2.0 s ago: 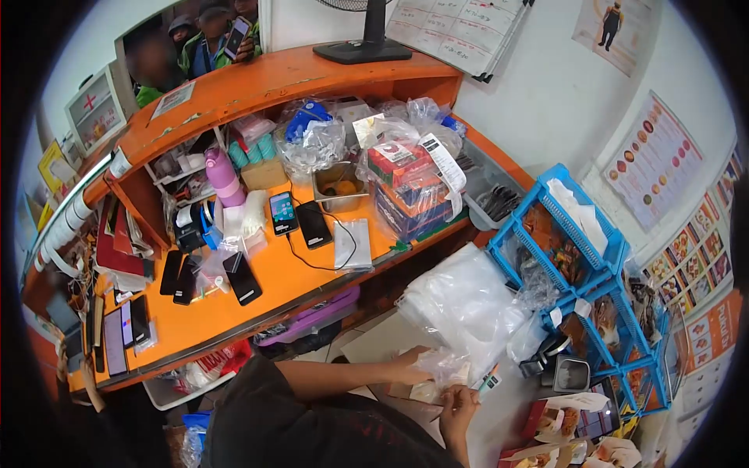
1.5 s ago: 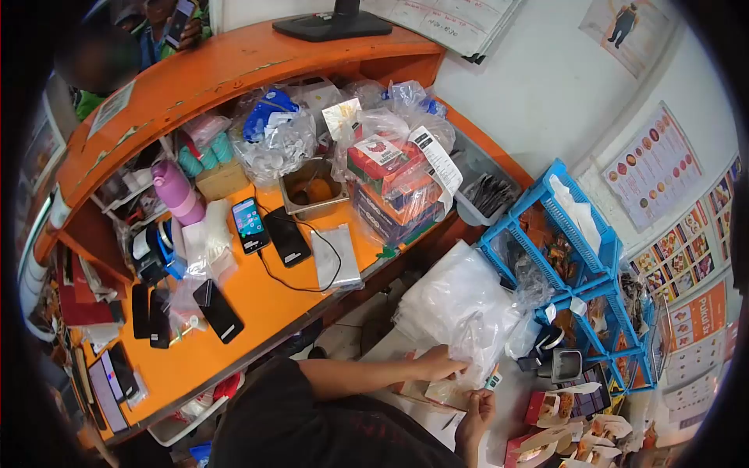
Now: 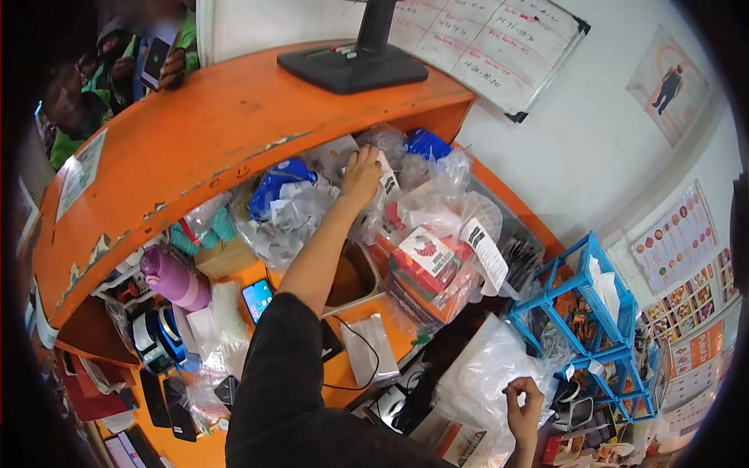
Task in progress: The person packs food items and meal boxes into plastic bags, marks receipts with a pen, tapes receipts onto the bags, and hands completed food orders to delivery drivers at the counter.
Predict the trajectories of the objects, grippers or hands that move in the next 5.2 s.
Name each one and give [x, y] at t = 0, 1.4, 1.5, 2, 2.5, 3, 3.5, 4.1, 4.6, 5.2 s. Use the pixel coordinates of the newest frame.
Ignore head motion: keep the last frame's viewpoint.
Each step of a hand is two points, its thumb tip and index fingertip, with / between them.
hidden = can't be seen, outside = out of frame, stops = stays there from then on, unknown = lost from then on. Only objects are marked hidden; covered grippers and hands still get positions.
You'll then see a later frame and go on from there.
cream and orange meal box in a clear plastic bag: [462, 442] [462, 442] [462, 442] [462, 442] [462, 442] [462, 442] [478, 448] stops
long white printed receipt: [527, 462] [527, 462] [527, 462] [541, 455] [522, 463] [531, 467] outside outside stops
left hand: [370, 177]/[378, 166] [370, 282]/[371, 256] [457, 365]/[457, 358] [553, 457]/[553, 453] [544, 450]/[548, 440] [545, 457]/[555, 432] outside/[520, 449] [497, 467]/[505, 466] [498, 467]/[503, 466] outside/[507, 452]
right hand: [509, 389]/[510, 390] [542, 443]/[540, 443] [516, 440]/[518, 441] [557, 437]/[553, 433] [546, 416]/[542, 418] [557, 452]/[556, 449] outside/[564, 463] outside/[536, 460] outside/[523, 461] outside

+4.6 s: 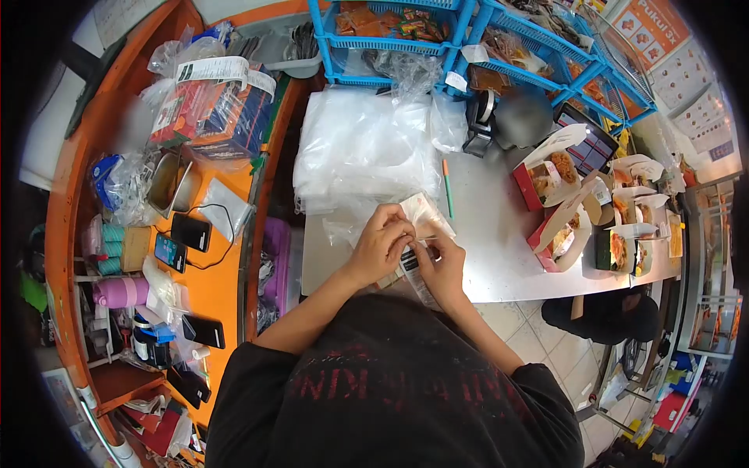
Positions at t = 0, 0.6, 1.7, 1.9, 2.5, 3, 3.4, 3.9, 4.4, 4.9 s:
cream and orange meal box in a clear plastic bag: [419, 227] [410, 227] [345, 147] [333, 148] [363, 140] [231, 54] [326, 113] [360, 129] [361, 131] [371, 141]
long white printed receipt: [415, 275] [428, 272] hidden hidden [395, 172] [242, 95] [331, 153] [368, 176] [369, 176] [375, 181]
red and white meal box in a clear bag with receipt: [191, 99] [191, 99] [191, 99] [191, 99] [191, 99] [191, 99] [197, 93] [185, 196] [227, 251] [230, 268]
left hand: [405, 238]/[409, 234] [390, 246]/[389, 211] [204, 260]/[204, 252] [206, 261]/[209, 255] [226, 248]/[231, 242] [164, 200]/[156, 191] [181, 92]/[165, 96] [136, 210]/[133, 212] [196, 282]/[194, 280] [179, 147]/[177, 133]
right hand: [418, 243]/[434, 213] [448, 243]/[467, 242] [332, 117]/[350, 108] [310, 125]/[337, 111] [361, 112]/[375, 102] outside [304, 57]/[310, 59] [349, 98]/[356, 90] [353, 101]/[359, 92] [375, 112]/[385, 107]

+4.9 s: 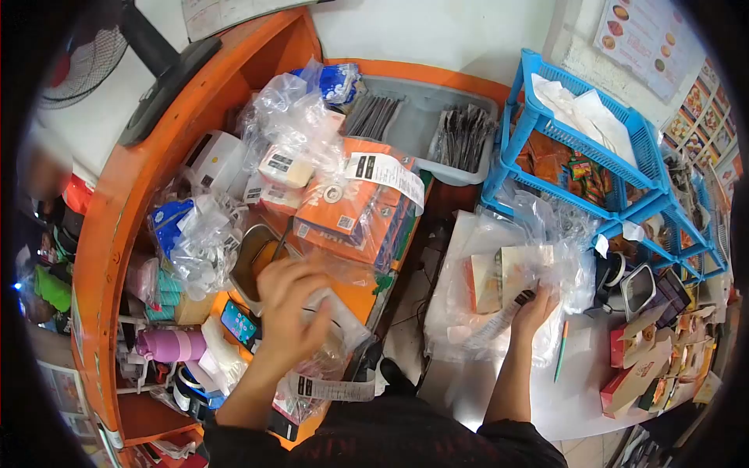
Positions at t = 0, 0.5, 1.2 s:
cream and orange meal box in a clear plastic bag: [503, 281] [503, 280] [411, 212]
long white printed receipt: [497, 324] [501, 321] [430, 276]
left hand: [323, 300]/[324, 283] [370, 220]/[378, 187] [339, 356]/[340, 346]
right hand: [540, 283]/[545, 273] [540, 289]/[547, 282] [460, 180]/[472, 147]

